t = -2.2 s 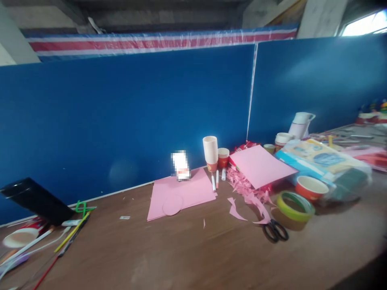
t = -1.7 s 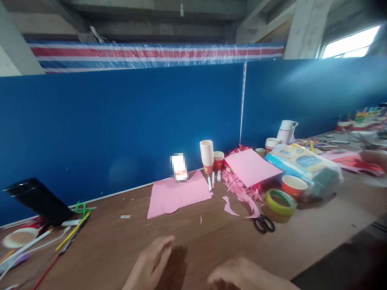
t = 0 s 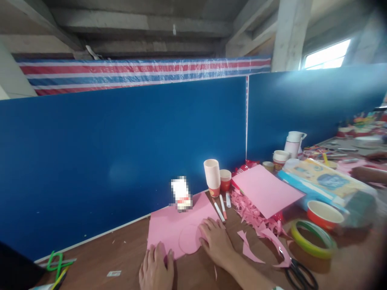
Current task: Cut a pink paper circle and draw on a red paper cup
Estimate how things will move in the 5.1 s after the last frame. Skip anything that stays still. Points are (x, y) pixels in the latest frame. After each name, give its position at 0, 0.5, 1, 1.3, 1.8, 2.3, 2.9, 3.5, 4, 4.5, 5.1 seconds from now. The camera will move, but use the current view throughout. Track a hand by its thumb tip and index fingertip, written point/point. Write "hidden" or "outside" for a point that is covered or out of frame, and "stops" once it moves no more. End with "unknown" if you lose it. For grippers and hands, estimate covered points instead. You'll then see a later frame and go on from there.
red paper cup: (225, 179) (225, 179) (224, 180) (224, 181) (225, 180) (225, 180) (225, 173) (205, 201) (181, 245) (186, 254) (189, 257)
left hand: (166, 252)/(159, 244) (164, 247)/(158, 241) (165, 245)/(156, 240) (165, 245)/(156, 241) (166, 245)/(157, 240) (167, 245)/(157, 240) (166, 245)/(157, 240) (168, 244)/(159, 233) (190, 256)/(182, 244) (186, 263)/(182, 249) (196, 266)/(189, 251)
right hand: (202, 238)/(199, 229) (203, 239)/(201, 231) (223, 181)/(225, 178) (222, 182)/(224, 180) (223, 181)/(225, 180) (222, 179)/(225, 178) (224, 168)/(227, 169) (221, 202)/(220, 204) (199, 251)/(197, 257) (225, 215)/(222, 212) (226, 213)/(227, 209)

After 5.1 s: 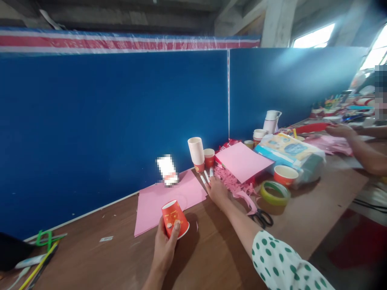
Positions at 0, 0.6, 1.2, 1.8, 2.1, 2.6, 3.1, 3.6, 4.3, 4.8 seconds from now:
red paper cup: (175, 219) (175, 220) (175, 219) (174, 219) (172, 218) (171, 218) (171, 217) (171, 218) (164, 219) (161, 220)
white marker with black tip: (204, 181) (207, 182) (213, 173) (215, 175) (206, 183) (195, 195) stops
white marker with red tip: (207, 176) (207, 178) (213, 171) (216, 172) stops
short white glue stick: (212, 172) (212, 172) (212, 172) (212, 172) (212, 172) (209, 173) (206, 176) (208, 186) (205, 188) (205, 188)
left hand: (179, 221)/(174, 213) (178, 222)/(174, 215) (178, 221)/(175, 214) (178, 220)/(175, 214) (177, 220)/(172, 216) (176, 219)/(170, 215) (176, 220)/(169, 213) (176, 220)/(170, 215) (159, 220)/(160, 213) (159, 219)/(159, 214)
right hand: (208, 184)/(210, 181) (215, 186)/(214, 183) (218, 180)/(220, 179) (218, 180)/(218, 180) (210, 185)/(208, 181) (211, 179)/(212, 179) (212, 179)/(212, 180) (215, 193)/(217, 188) (199, 199)/(198, 197) (201, 198)/(202, 199)

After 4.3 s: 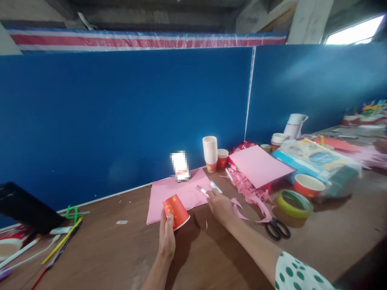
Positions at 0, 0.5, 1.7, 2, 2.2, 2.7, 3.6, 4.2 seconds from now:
red paper cup: (176, 212) (173, 212) hidden hidden (158, 211) (162, 211) (164, 210) (159, 211)
pink paper circle: (189, 199) (189, 199) (186, 201) (190, 203) (190, 215) (188, 225) (194, 221) (192, 201)
right hand: (210, 197)/(209, 195) (212, 197)/(213, 198) (195, 205)/(194, 207) (202, 203)/(197, 203) (205, 210)/(197, 210) (202, 217)/(194, 220) (204, 210)/(197, 214) (205, 200)/(197, 197)

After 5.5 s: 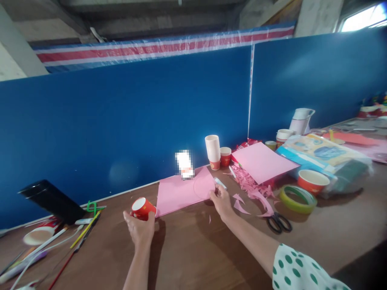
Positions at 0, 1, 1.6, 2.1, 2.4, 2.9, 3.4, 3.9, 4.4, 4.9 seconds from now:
red paper cup: (144, 209) hidden (136, 209) stops
pink paper circle: (204, 187) (205, 187) (193, 205) (195, 207) stops
black-handled scissors: (276, 221) (276, 221) (276, 221) (273, 219) (286, 220) (281, 233) (299, 231) (256, 223) (270, 214) (264, 208)
curved pink paper strip: (267, 205) (267, 205) (267, 205) (267, 205) (265, 208) (260, 206) (260, 206) (258, 200) (258, 193) (253, 193)
right hand: (211, 191)/(211, 189) (212, 190)/(211, 186) (230, 214)/(226, 210) (274, 222)/(266, 209) (296, 230)/(286, 221) (279, 222)/(284, 222) (296, 225)/(306, 234) (256, 222)/(257, 221) (263, 210)/(264, 207) (260, 202)/(261, 202)

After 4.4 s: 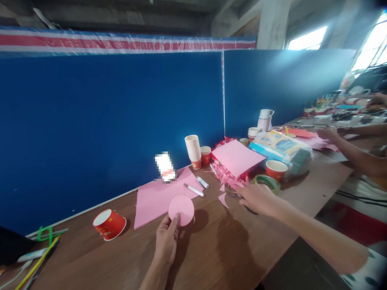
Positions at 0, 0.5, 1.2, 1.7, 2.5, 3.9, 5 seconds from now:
pink paper circle: (181, 210) (181, 210) (174, 208) (164, 206) (167, 207) stops
black-handled scissors: (247, 203) (242, 198) (204, 198) (190, 193) (185, 196) (181, 205) (180, 205)
left hand: (179, 214)/(177, 208) (180, 214)/(178, 207) (174, 214)/(172, 213) (166, 210)/(162, 208) (167, 209)/(166, 207) stops
right hand: (241, 200)/(242, 198) (238, 194)/(240, 193) (204, 196)/(207, 201) (186, 196)/(187, 187) (187, 195)/(181, 193) (179, 213)/(177, 210) (178, 214)/(177, 212)

